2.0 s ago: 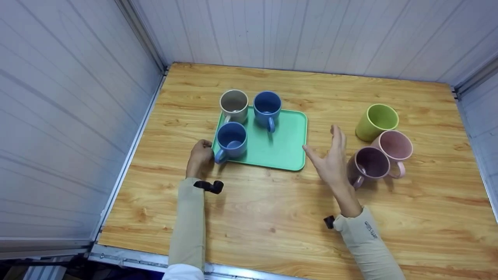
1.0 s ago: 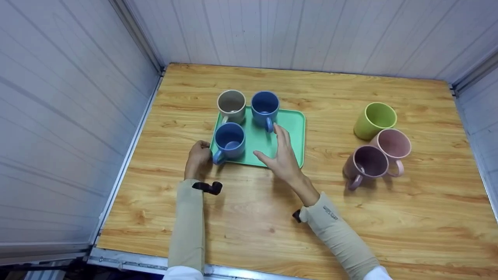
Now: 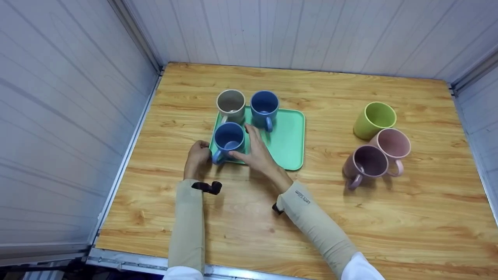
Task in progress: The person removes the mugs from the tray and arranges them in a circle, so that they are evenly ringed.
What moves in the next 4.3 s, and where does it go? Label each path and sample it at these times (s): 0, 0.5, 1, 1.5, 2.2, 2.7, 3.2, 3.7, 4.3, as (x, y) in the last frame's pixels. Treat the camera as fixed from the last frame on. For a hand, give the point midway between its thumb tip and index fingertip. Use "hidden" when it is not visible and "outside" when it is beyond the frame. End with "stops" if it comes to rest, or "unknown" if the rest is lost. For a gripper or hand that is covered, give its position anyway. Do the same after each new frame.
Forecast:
blue mug: (230, 141) (229, 140) (231, 141) (243, 140) (263, 140) (287, 137) (307, 136) (320, 137) (324, 139)
right hand: (235, 136) (231, 135) (231, 136) (243, 135) (263, 135) (288, 133) (307, 133) (320, 134) (325, 135)

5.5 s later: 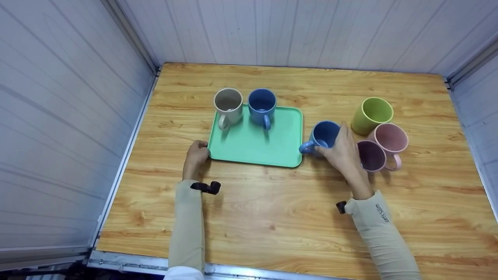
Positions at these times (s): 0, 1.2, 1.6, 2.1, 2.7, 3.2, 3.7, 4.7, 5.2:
blue mug: (324, 138) (331, 144) stops
right hand: (329, 132) (335, 138) (336, 139) (328, 131) (310, 116) (291, 106) (274, 105) (266, 102) (264, 100)

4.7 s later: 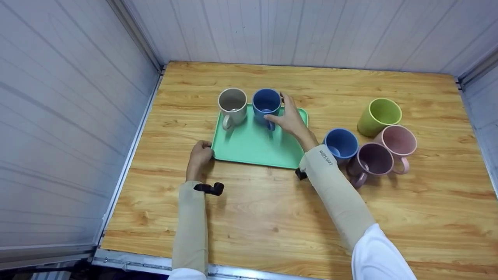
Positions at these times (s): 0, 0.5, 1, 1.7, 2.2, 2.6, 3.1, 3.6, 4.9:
blue mug: (266, 107) (267, 106) (267, 106) (270, 109) (283, 110) (297, 110) (308, 111) (319, 115) (325, 119)
right hand: (270, 102) (269, 100) (269, 100) (271, 100) (286, 101) (300, 101) (312, 101) (324, 104) (329, 108)

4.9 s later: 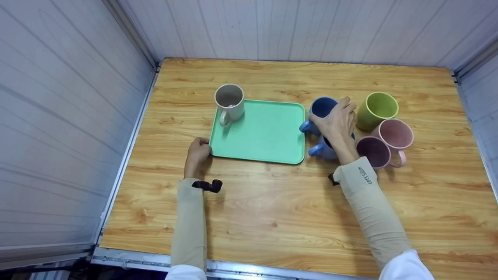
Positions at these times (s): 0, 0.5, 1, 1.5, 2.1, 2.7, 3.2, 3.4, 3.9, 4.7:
right hand: (326, 102) (327, 101) (328, 100) (329, 102) (328, 102) (327, 102) (327, 106) (327, 106) (317, 103) (286, 100)

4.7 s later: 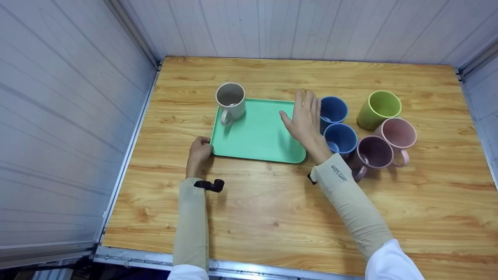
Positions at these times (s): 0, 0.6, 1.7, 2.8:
right hand: (287, 99) (266, 99) (244, 96) (233, 96)

